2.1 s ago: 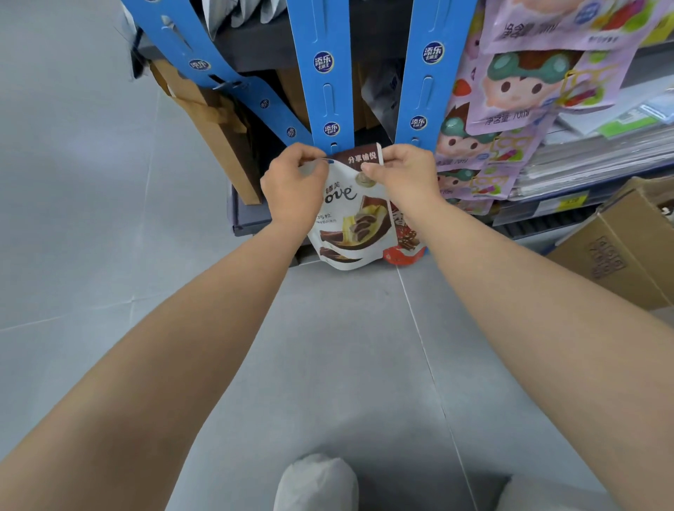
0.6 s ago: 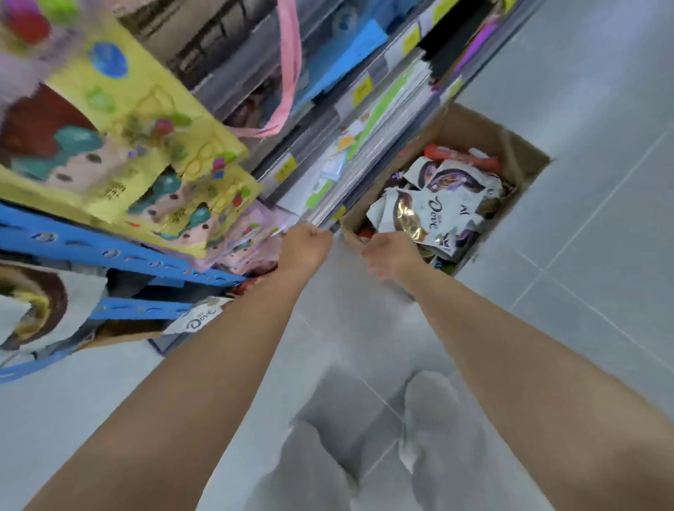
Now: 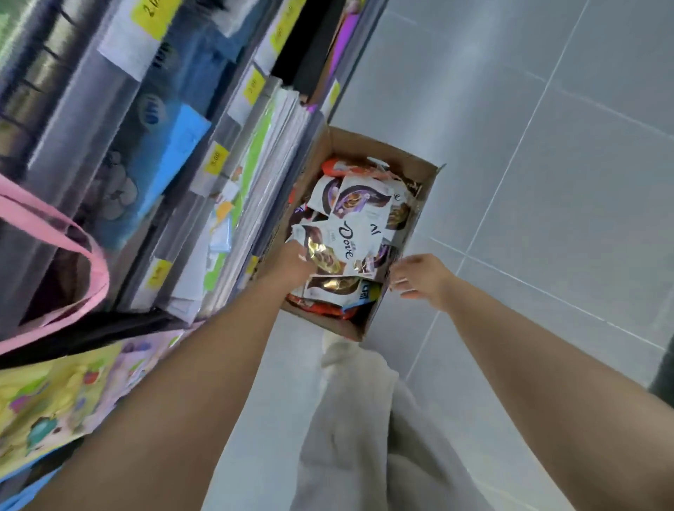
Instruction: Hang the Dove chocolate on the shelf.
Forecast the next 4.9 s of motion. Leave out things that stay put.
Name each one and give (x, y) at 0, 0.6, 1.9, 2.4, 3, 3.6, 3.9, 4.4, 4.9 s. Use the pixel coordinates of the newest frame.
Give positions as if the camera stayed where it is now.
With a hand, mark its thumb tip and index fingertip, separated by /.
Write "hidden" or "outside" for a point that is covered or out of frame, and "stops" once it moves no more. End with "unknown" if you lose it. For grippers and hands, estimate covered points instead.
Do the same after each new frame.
white and gold Dove pouch: (335, 248) (340, 248) (319, 255) (284, 305) outside outside outside (96, 482) (93, 444)
white and purple Dove pouch: (361, 205) (361, 205) (354, 184) (268, 246) outside outside outside (140, 464) (146, 430)
left hand: (316, 264)/(309, 257) (334, 248)/(337, 223) (293, 240)/(305, 233) (214, 299)/(230, 292) outside outside outside (62, 509)/(64, 494) (44, 469)/(46, 455)
right hand: (394, 271)/(390, 269) (360, 250)/(360, 252) (348, 203)/(349, 210) (246, 272)/(283, 259) outside outside outside (116, 491)/(117, 474) (118, 447)/(126, 435)

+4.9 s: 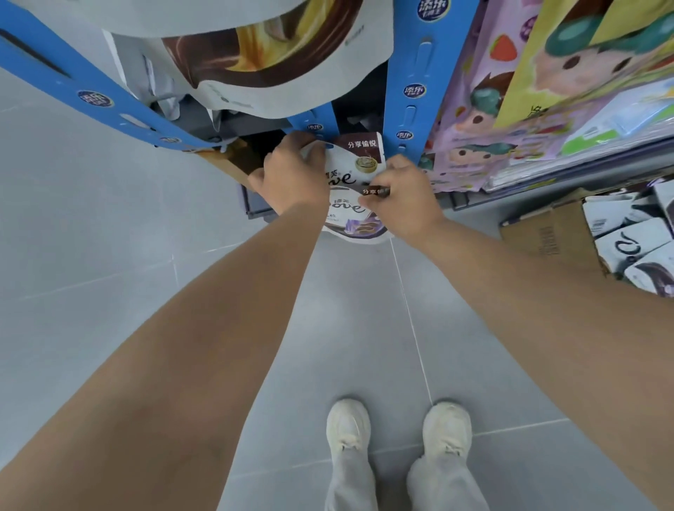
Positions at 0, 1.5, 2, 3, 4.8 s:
white and gold Dove pouch: (351, 169) (355, 157) (348, 168) (345, 219) (345, 219)
white and purple Dove pouch: (355, 214) (366, 209) (359, 212) (328, 188) (315, 198)
left hand: (311, 139)/(312, 131) (316, 124)/(309, 126) (329, 139)/(312, 145) (274, 135)/(277, 137) outside
right hand: (360, 197)/(369, 195) (369, 187)/(374, 181) (378, 182)/(385, 178) (327, 143)/(334, 151) outside

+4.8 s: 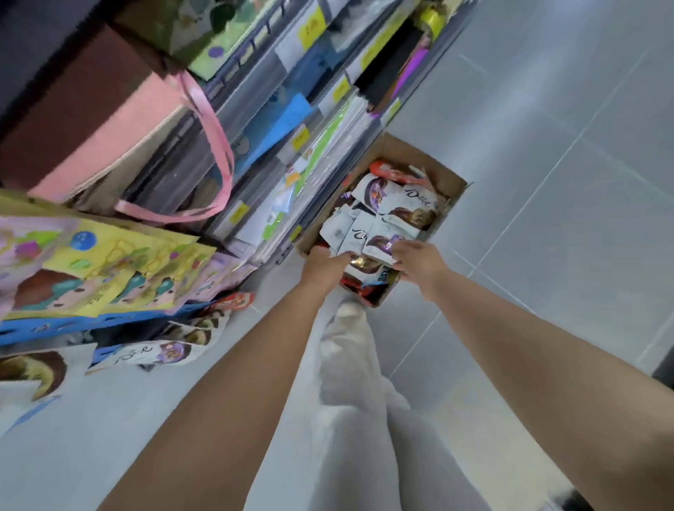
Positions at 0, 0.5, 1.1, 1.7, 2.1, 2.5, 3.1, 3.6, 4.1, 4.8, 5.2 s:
white and purple Dove pouch: (383, 242) (383, 242) (385, 243) (356, 253) (353, 248) (361, 225) (343, 367) outside hidden hidden hidden
white and gold Dove pouch: (414, 208) (414, 208) (412, 205) (382, 229) (386, 231) (387, 228) (355, 357) outside outside outside outside
left hand: (348, 256)/(334, 263) (390, 221)/(380, 216) (381, 222)/(378, 217) (354, 222)/(352, 199) (344, 218)/(341, 220) (347, 234)/(350, 236) (310, 369)/(318, 372) outside outside outside outside
right hand: (392, 250)/(389, 248) (425, 212)/(421, 213) (410, 211)/(409, 212) (374, 234)/(405, 218) (383, 219)/(396, 219) (399, 226)/(398, 221) (372, 337)/(367, 330) outside outside outside outside

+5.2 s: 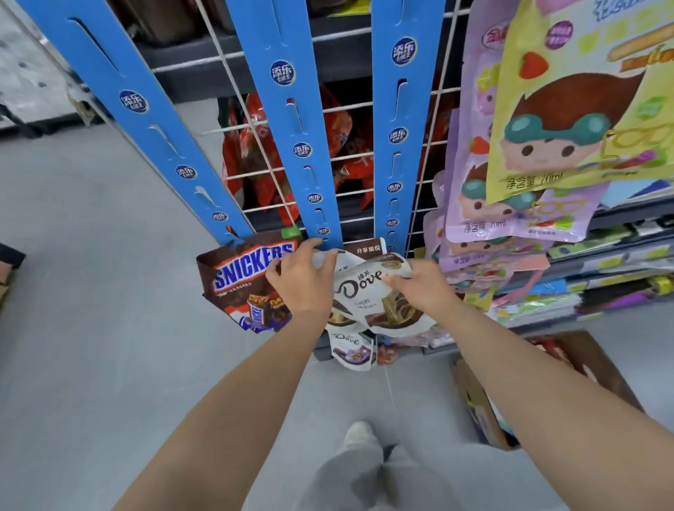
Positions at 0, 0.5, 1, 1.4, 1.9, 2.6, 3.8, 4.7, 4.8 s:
white and purple Dove pouch: (353, 253) (348, 237) (346, 241) (341, 248) (344, 299) stops
white and gold Dove pouch: (379, 295) (373, 282) (372, 285) (368, 292) (365, 294) (344, 264) (343, 273) (336, 284) (336, 284)
left hand: (331, 245)/(317, 240) (323, 234)/(322, 241) (323, 238)/(308, 249) (324, 243)/(307, 251) (311, 257)/(309, 245) (304, 212)/(307, 216) (316, 208)/(309, 223) (555, 358)/(549, 364) (591, 362)/(586, 371)
right hand: (383, 276)/(385, 280) (376, 263)/(377, 264) (371, 267)/(380, 273) (370, 269)/(375, 279) (366, 282)/(373, 291) (350, 239)/(369, 266) (360, 240)/(369, 253) (588, 396)/(597, 400) (647, 417)/(651, 419)

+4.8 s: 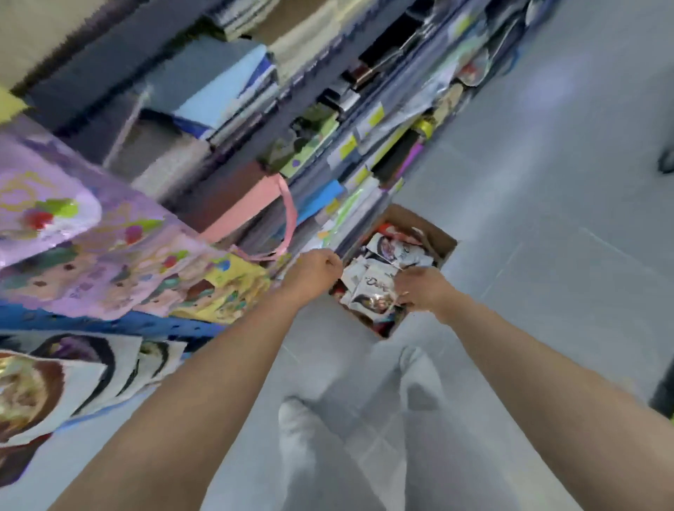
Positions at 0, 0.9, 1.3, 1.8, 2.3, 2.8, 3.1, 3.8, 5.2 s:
white and gold Dove pouch: (374, 293) (374, 293) (374, 293) (378, 299) (378, 295) (365, 258) (344, 272) outside outside
white and purple Dove pouch: (396, 251) (396, 251) (396, 251) (396, 249) (414, 237) (399, 222) (368, 225) (70, 378) outside
left hand: (338, 267)/(341, 275) (369, 277)/(364, 270) (376, 274)/(368, 261) (379, 280)/(382, 279) (370, 282)/(371, 284) (334, 263)/(344, 257) (310, 284)/(307, 292) outside outside
right hand: (396, 283)/(393, 286) (413, 271)/(411, 274) (406, 262)/(405, 263) (412, 253)/(412, 255) (415, 238)/(413, 246) (410, 209)/(422, 218) (376, 200)/(388, 207) outside outside

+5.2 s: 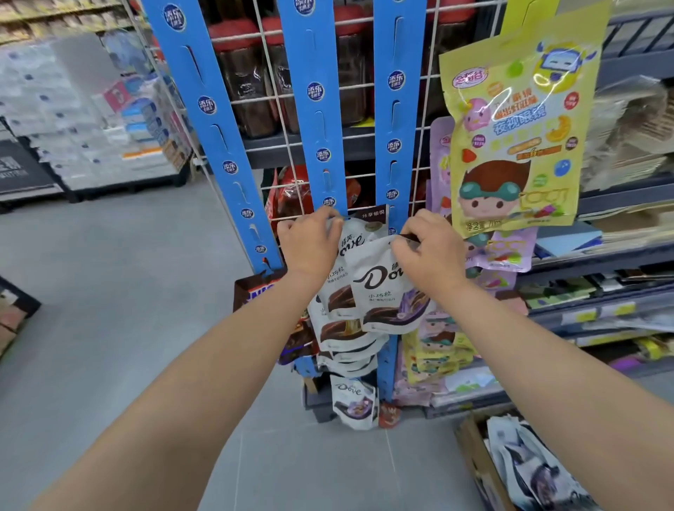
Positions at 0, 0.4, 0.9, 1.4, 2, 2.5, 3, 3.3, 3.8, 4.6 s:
white and gold Dove pouch: (348, 258) (342, 261) (342, 263) (346, 273) (324, 301) stops
white and purple Dove pouch: (388, 284) (391, 287) (390, 292) (393, 295) (378, 282) (365, 282) (357, 243) (353, 243) (349, 220) (345, 245)
left hand: (334, 213)/(332, 212) (330, 212)/(327, 214) (328, 213)/(323, 229) (329, 208)/(327, 223) (364, 227)/(357, 219) (335, 232)/(337, 230) (326, 192)/(326, 197) (316, 163)/(315, 172) (328, 167)/(324, 163) (305, 183)/(306, 185)
right hand: (400, 236)/(407, 245) (398, 238)/(406, 247) (400, 243)/(405, 249) (401, 245)/(407, 252) (375, 231)/(380, 235) (349, 224)/(350, 226) (373, 182)/(376, 183) (364, 177)/(368, 181) (363, 152)/(367, 160) (360, 180)/(371, 198)

